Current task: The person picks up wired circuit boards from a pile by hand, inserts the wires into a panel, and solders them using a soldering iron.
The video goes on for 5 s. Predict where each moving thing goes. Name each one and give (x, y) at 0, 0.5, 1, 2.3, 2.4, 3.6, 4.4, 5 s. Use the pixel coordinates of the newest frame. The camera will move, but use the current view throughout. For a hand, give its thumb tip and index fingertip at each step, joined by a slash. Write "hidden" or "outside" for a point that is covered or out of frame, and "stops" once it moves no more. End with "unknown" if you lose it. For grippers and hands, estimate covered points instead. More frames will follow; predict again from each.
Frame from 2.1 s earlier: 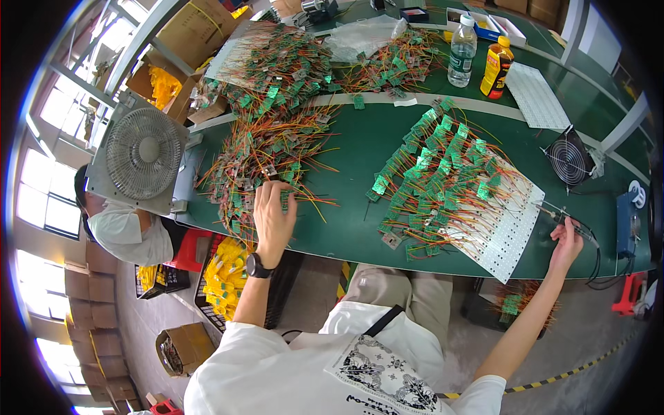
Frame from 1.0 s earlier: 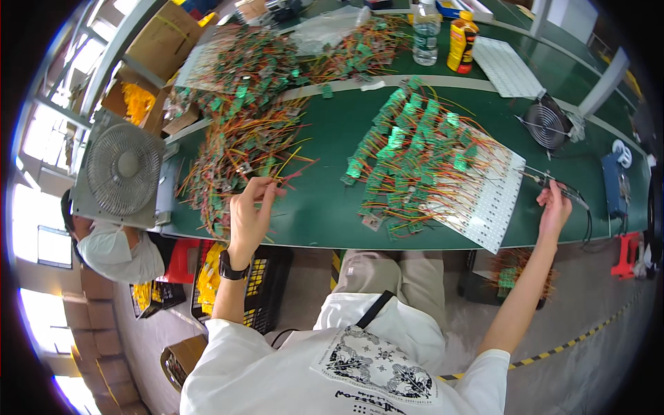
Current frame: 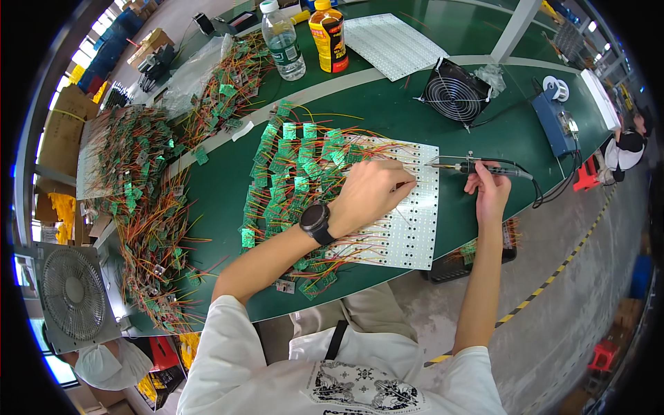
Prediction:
left hand: (412, 185)/(411, 181) (405, 186)/(403, 184) (405, 183)/(401, 182) (418, 196)/(413, 187) (419, 201)/(414, 189) (406, 189)/(409, 185) stops
right hand: (480, 164)/(477, 161) (479, 173)/(474, 169) (477, 175)/(473, 171) (483, 174)/(479, 168) (483, 174)/(479, 168) (480, 172)/(475, 169) (471, 178)/(468, 176) (470, 178)/(467, 175)

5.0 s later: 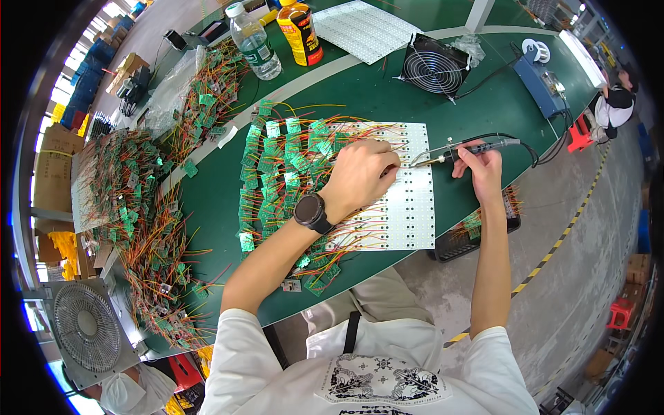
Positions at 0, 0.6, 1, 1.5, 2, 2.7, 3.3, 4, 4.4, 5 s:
green wired circuit board: hidden hidden hidden (195, 293) (194, 298) (200, 280) (147, 165) hidden hidden hidden
green wired circuit board: hidden hidden hidden hidden hidden hidden hidden hidden (163, 223) (223, 258)
left hand: (393, 169)/(394, 166) (395, 168)/(396, 163) (383, 274)/(396, 260) (197, 291)/(190, 281) (200, 291)/(197, 285) (187, 283)/(188, 280) (136, 190)/(142, 167) (169, 224)/(165, 217) (162, 226)/(160, 224) (220, 261)/(210, 256)
right hand: (461, 149)/(458, 147) (467, 143)/(462, 142) (474, 139)/(469, 134) (471, 136)/(465, 132) stops

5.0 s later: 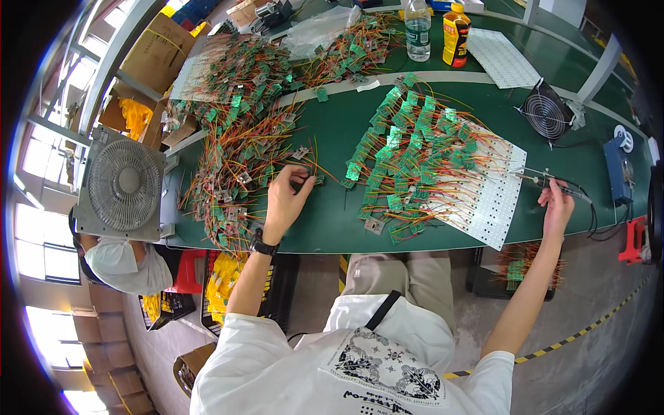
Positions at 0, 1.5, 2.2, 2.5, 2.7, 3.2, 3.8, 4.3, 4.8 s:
soldering iron: (553, 185) (552, 189) (552, 197) stops
green wired circuit board: (316, 178) (469, 144) stops
left hand: (312, 180)/(305, 172) (504, 176)/(503, 178) (491, 182)/(490, 181) (488, 181)/(486, 180) (487, 181)/(485, 181) (488, 180)/(484, 180) (488, 180)/(485, 180) (502, 193)/(493, 183) (498, 193)/(491, 182)
right hand: (553, 180)/(550, 177) (550, 185)/(547, 183) (553, 193)/(550, 190) (552, 193)/(549, 189) (550, 194)/(547, 191) (548, 193)/(546, 190) (554, 194)/(550, 190) stops

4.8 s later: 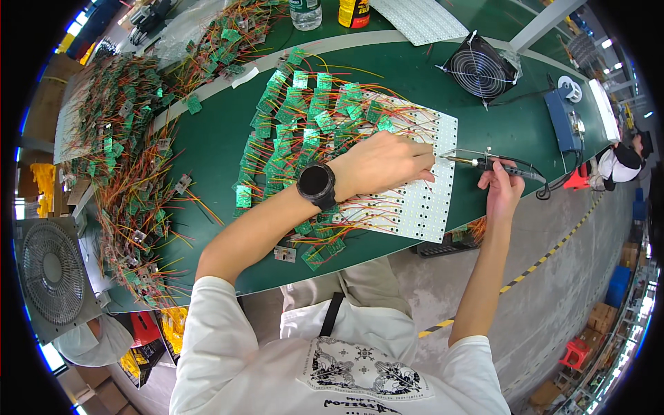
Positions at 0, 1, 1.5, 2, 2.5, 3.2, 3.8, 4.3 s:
left hand: (429, 179)/(418, 166) (422, 161)/(417, 152) (423, 159)/(417, 151) (423, 160)/(416, 151) (422, 160)/(415, 152) (424, 165)/(425, 150) (178, 182)/(184, 171) (179, 182)/(177, 177)

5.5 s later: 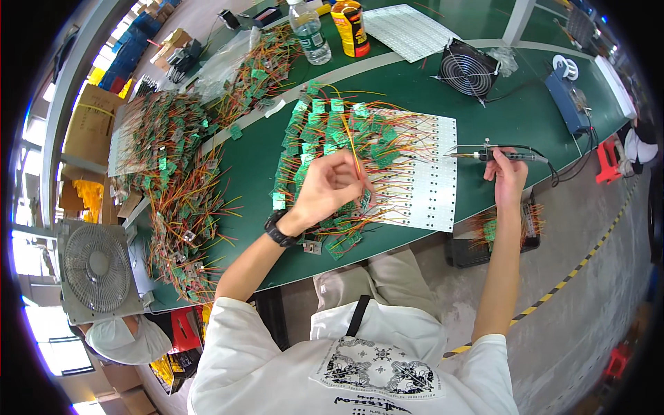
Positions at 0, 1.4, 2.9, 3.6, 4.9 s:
green wired circuit board: (348, 171) (393, 136) stops
left hand: (363, 183)/(363, 178) (422, 169)/(420, 165) (418, 169)/(416, 167) (418, 169)/(416, 168) (425, 169)/(417, 166)

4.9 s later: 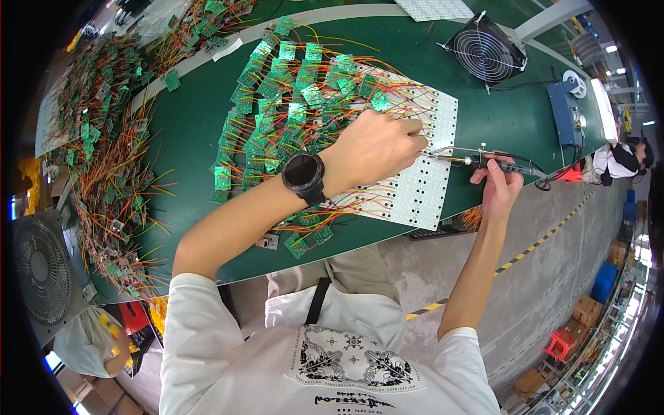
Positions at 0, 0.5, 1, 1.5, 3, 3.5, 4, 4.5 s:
soldering iron: (492, 163) (492, 162) (492, 163) (497, 162) (498, 149) (497, 148) (495, 148) (491, 145)
green wired circuit board: (380, 101) (380, 100) (381, 100) (381, 100) (371, 128) stops
right hand: (492, 162)/(491, 152) (493, 160)/(491, 151) (492, 160)/(490, 151) (498, 160)/(495, 150) (500, 147)/(494, 140) stops

